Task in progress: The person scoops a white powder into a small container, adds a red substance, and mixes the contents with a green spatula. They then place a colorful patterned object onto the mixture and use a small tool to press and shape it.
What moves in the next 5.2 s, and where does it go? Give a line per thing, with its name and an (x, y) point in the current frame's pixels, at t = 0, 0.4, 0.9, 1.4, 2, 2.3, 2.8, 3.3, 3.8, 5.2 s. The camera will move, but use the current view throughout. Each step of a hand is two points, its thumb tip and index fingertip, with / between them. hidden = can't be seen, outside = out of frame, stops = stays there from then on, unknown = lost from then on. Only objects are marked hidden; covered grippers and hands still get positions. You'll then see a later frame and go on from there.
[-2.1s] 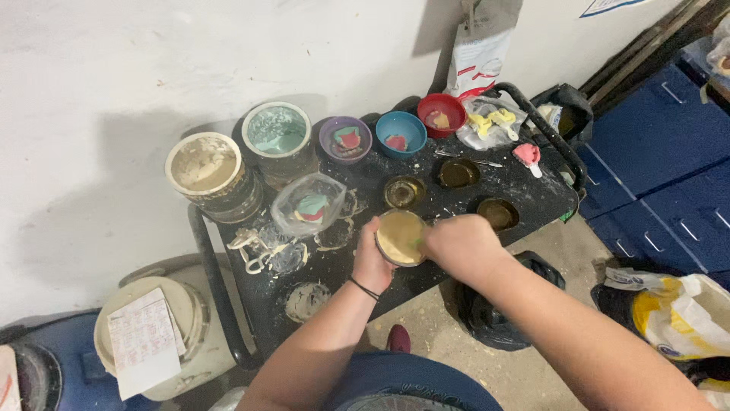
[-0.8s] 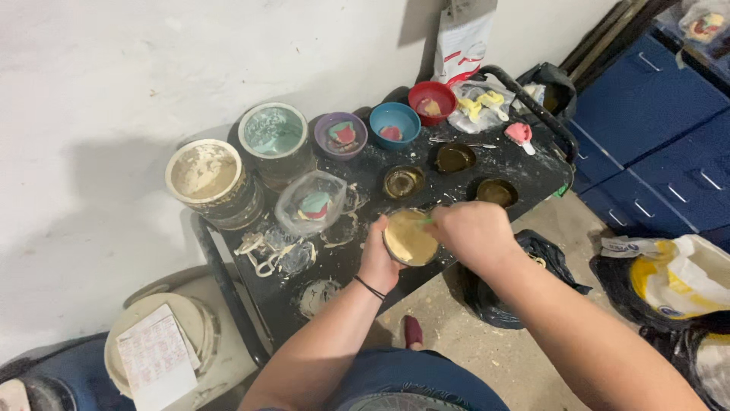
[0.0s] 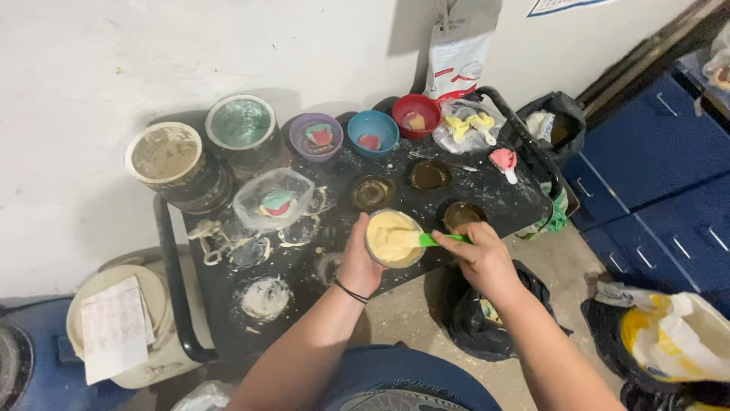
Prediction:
small gray mixing bowl: (395, 239) (409, 242) (416, 241) (408, 236) (388, 229) (381, 223) (390, 223) (354, 221) (369, 225) (364, 215)
green spatula: (428, 240) (434, 244) (434, 236) (408, 204) (408, 213) (398, 240) (419, 223) (427, 241) (431, 230) (425, 243)
left hand: (364, 212)/(387, 214) (385, 220)/(396, 218) (383, 211)/(406, 209) (385, 215)/(398, 209) (364, 207)/(374, 199) (361, 199)/(364, 195) (359, 202)/(380, 200) (320, 205)/(341, 205) (340, 205)/(360, 202) (323, 204)/(349, 200)
right hand: (454, 243)/(438, 237) (450, 245)/(448, 249) (457, 229)/(444, 227) (430, 194)/(421, 190) (416, 217)/(422, 219) (403, 244)/(412, 246) (430, 229)/(433, 239) (432, 248)/(437, 243) (435, 237)/(438, 228) (435, 251)/(435, 241)

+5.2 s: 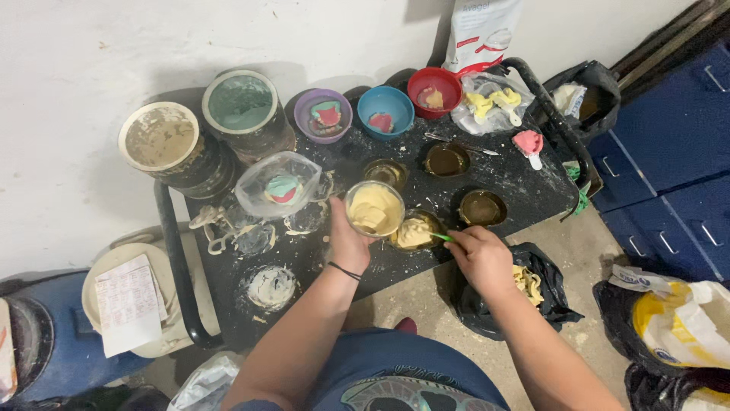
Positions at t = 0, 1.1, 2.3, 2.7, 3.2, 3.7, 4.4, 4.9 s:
small gray mixing bowl: (374, 209) (386, 211) (375, 209) (400, 226) (413, 232) (419, 221) (395, 208) (365, 210)
green spatula: (439, 236) (404, 237) (447, 231) (416, 239) (427, 199) (443, 193) (425, 235) (440, 232)
left hand: (331, 199)/(358, 192) (362, 194)/(369, 183) (344, 198)/(360, 188) (376, 203)/(391, 187) (410, 209)/(409, 195) (418, 205)/(414, 186) (372, 190)/(373, 185) (335, 195)/(342, 185)
right hand: (450, 244)/(450, 234) (406, 242)/(409, 237) (460, 245)/(461, 233) (429, 244)/(425, 238) (455, 193)/(444, 187) (470, 191)/(456, 183) (435, 248)/(426, 251) (453, 236)/(444, 225)

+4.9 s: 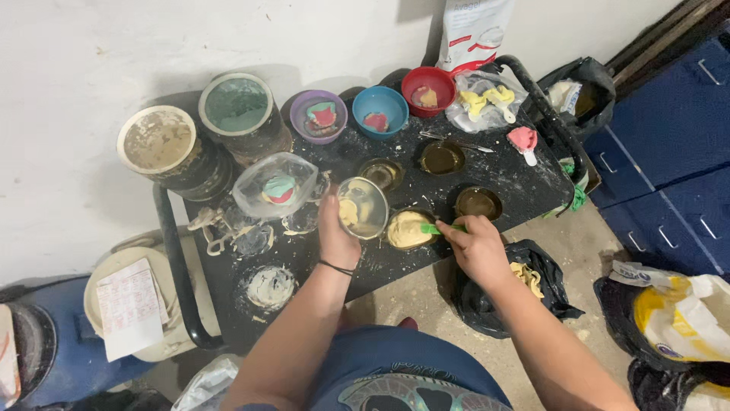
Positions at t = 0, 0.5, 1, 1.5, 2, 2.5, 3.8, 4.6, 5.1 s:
small gray mixing bowl: (362, 208) (369, 211) (386, 214) (404, 219) (407, 218) (402, 214) (367, 222) (387, 224) (384, 227)
green spatula: (436, 229) (438, 231) (436, 223) (423, 237) (428, 226) (406, 250) (438, 225) (407, 227) (424, 238)
left hand: (332, 193)/(339, 184) (342, 196)/(353, 191) (364, 196)/(378, 187) (388, 201)/(394, 188) (407, 212)/(404, 190) (400, 207)/(396, 187) (343, 205)/(348, 199) (363, 203)/(380, 202) (368, 203)/(375, 202)
right hand: (449, 232)/(440, 222) (451, 237)/(440, 233) (451, 237)/(443, 225) (440, 246)/(429, 239) (451, 240)/(443, 231) (412, 263)/(401, 266) (456, 236)/(453, 224) (426, 240)/(416, 227) (442, 248)/(439, 244)

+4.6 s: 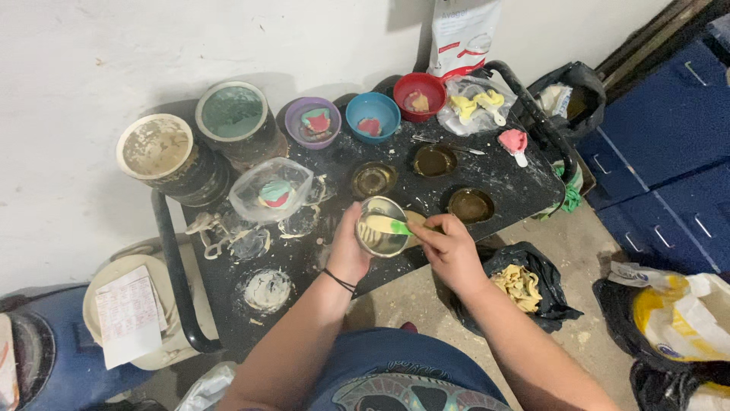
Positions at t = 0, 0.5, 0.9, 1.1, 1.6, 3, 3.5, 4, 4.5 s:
small gray mixing bowl: (382, 226) (378, 228) (385, 226) (385, 224) (356, 225) (331, 216) stops
green spatula: (401, 228) (419, 240) (413, 229) (390, 265) (425, 235) (321, 199) (307, 195) stops
dental cast with pink and teal wax plate: (316, 121) (316, 121) (316, 121) (316, 121) (316, 121) (316, 121) (313, 122) (316, 118) (358, 104)
left hand: (358, 206)/(375, 206) (363, 206)/(370, 205) (393, 220)/(382, 201) (382, 218)/(374, 197) (337, 210)/(335, 207) (316, 231)/(310, 224) (305, 255)/(309, 245) (280, 269)/(289, 263) (294, 267)/(304, 263)
right hand: (421, 241)/(409, 228) (436, 248)/(433, 245) (427, 251)/(426, 237) (402, 281)/(396, 283) (441, 249)/(439, 235) (344, 211)/(343, 195) (326, 132)/(323, 123) (321, 119)/(312, 111) (364, 97)/(366, 91)

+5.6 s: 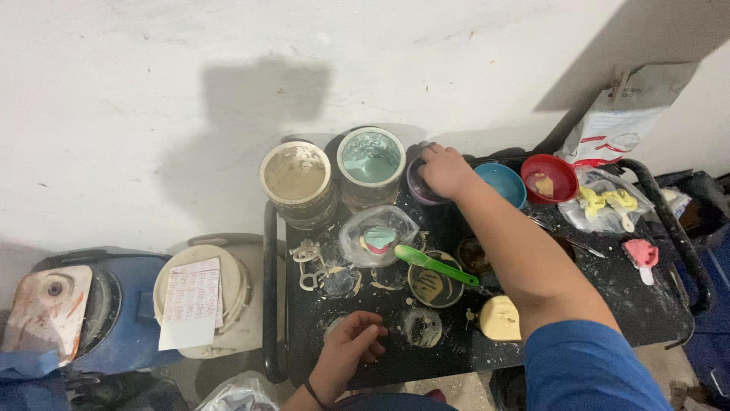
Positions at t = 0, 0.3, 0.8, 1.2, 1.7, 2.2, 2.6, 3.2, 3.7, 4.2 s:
brass dental flask: (503, 319) (503, 319) (503, 319) (503, 319) (503, 319) (503, 319) (503, 319) (505, 325) (504, 330) (504, 337)
dental cast with horseshoe wax rim: (436, 183) (436, 183) (454, 168) (442, 168) (443, 162) (439, 170) (527, 208) (608, 381) (607, 389) (596, 379)
left hand: (375, 328)/(381, 322) (377, 326)/(385, 324) (404, 314)/(407, 304) (427, 281)/(404, 266) (429, 279)/(407, 261) (411, 300)/(390, 273) (401, 326)/(406, 318) (503, 361)/(501, 289) (499, 364)/(504, 292) (493, 373)/(503, 299)
right hand: (423, 178)/(426, 175) (450, 178)/(444, 170) (466, 159)/(463, 147) (455, 158)/(457, 154) (454, 175)/(455, 155) (451, 182)/(453, 161) (528, 222)/(529, 213) (612, 391)/(628, 377) (611, 403)/(627, 394) (601, 390)/(615, 384)

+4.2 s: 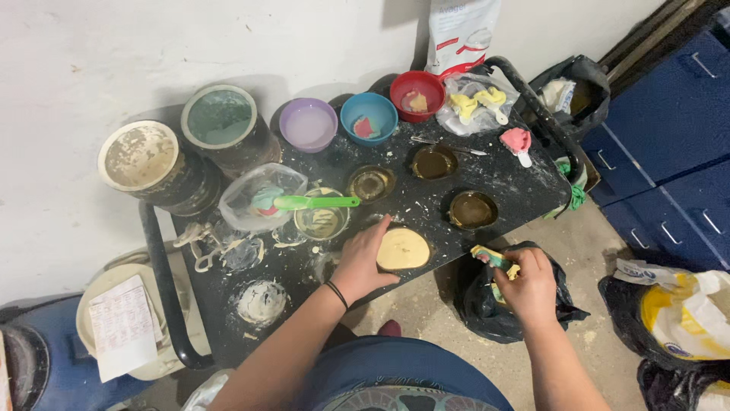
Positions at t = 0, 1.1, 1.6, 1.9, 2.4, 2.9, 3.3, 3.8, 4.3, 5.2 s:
dental cast with horseshoe wax rim: (490, 258) (400, 244) stops
left hand: (395, 283)/(389, 215) (393, 281)/(376, 223) (397, 276)/(390, 244) stops
right hand: (499, 267)/(505, 257) (405, 237)/(406, 224) (426, 249)/(419, 242) stops

